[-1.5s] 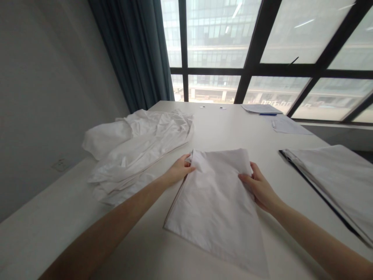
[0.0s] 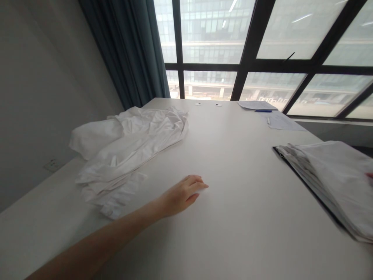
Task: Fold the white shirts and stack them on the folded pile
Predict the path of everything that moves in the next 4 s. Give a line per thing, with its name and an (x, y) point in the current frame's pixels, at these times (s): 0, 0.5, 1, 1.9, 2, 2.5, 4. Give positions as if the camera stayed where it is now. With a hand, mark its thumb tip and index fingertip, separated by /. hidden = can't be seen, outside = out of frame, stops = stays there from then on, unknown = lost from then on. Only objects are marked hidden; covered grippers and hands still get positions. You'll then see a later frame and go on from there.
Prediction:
folded white shirt: hidden (346, 177) (347, 177) (314, 177) stops
white button-up shirt: (140, 145) (140, 145) (140, 145) (138, 143) (141, 148) (160, 157) (180, 153)
left hand: (196, 194)/(210, 189) (195, 193)/(208, 189) (197, 194)/(208, 192) (151, 144)/(151, 147) (164, 142)/(164, 145) (199, 179)/(198, 183) (182, 155)/(183, 156)

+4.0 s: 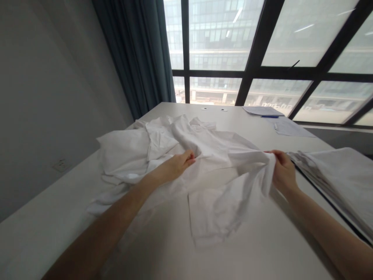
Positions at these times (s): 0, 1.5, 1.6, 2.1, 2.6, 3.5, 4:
white button-up shirt: (195, 156) (180, 156) (180, 156) (181, 157) (186, 164) (193, 166) (193, 173)
left hand: (193, 158)/(194, 159) (120, 126)/(117, 124) (127, 136)/(120, 131) (118, 138)/(112, 135) (107, 127)/(107, 128) (162, 150)/(156, 151) (143, 152)/(144, 148)

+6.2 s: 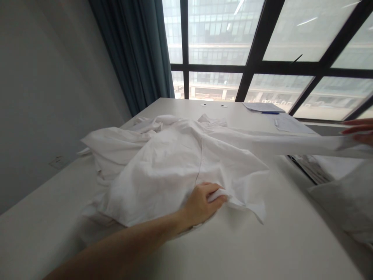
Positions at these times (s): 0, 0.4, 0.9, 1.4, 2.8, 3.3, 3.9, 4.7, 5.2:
white button-up shirt: (189, 167) (190, 167) (190, 168) (191, 170) (200, 172) (206, 173) (207, 185) stops
left hand: (226, 196)/(225, 199) (227, 201)/(228, 202) (228, 203)/(230, 204) (229, 206)/(221, 215) (179, 220)/(207, 204) (153, 206)/(178, 208) (153, 162)/(154, 156) (144, 151)/(148, 147) (164, 144)/(164, 142)

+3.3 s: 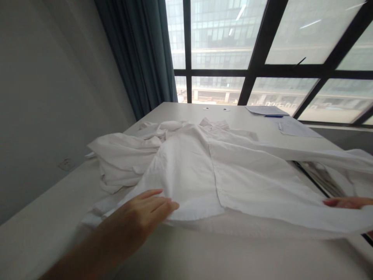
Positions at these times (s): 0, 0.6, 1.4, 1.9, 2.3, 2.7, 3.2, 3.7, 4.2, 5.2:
white button-up shirt: (209, 179) (210, 191) (209, 191) (208, 192) (209, 192) (211, 192) stops
left hand: (155, 212)/(180, 214) (156, 166)/(157, 160) (147, 155)/(151, 151) (167, 148)/(167, 146) (168, 147)/(174, 143) (165, 150)/(170, 144) (163, 158)/(168, 149) (158, 163)/(166, 157) (185, 170)/(187, 160) (181, 169)/(184, 159)

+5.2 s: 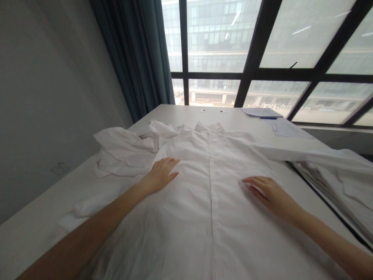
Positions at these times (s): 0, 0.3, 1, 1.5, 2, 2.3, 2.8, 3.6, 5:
white button-up shirt: (209, 196) (208, 195) (209, 195) (209, 194) (210, 187) stops
left hand: (178, 172)/(180, 161) (199, 161)/(198, 152) unknown
right hand: (248, 188)/(240, 184) (224, 163)/(218, 159) (240, 155)/(241, 148) (240, 157)/(241, 153) (222, 143)/(221, 139) (232, 138)/(234, 135) (220, 142)/(220, 138) (228, 140)/(225, 136) (223, 135)/(225, 128)

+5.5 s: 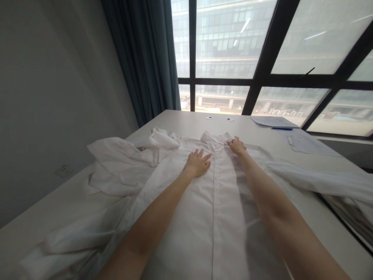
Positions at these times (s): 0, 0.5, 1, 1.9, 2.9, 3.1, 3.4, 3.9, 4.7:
right hand: (229, 141)/(233, 139) (238, 147)/(232, 145) (229, 153)/(225, 149) (233, 149)/(233, 144) (233, 150)/(230, 148) (224, 153)/(220, 147) (225, 152)/(222, 150) (228, 153)/(226, 147) (220, 150)/(221, 143)

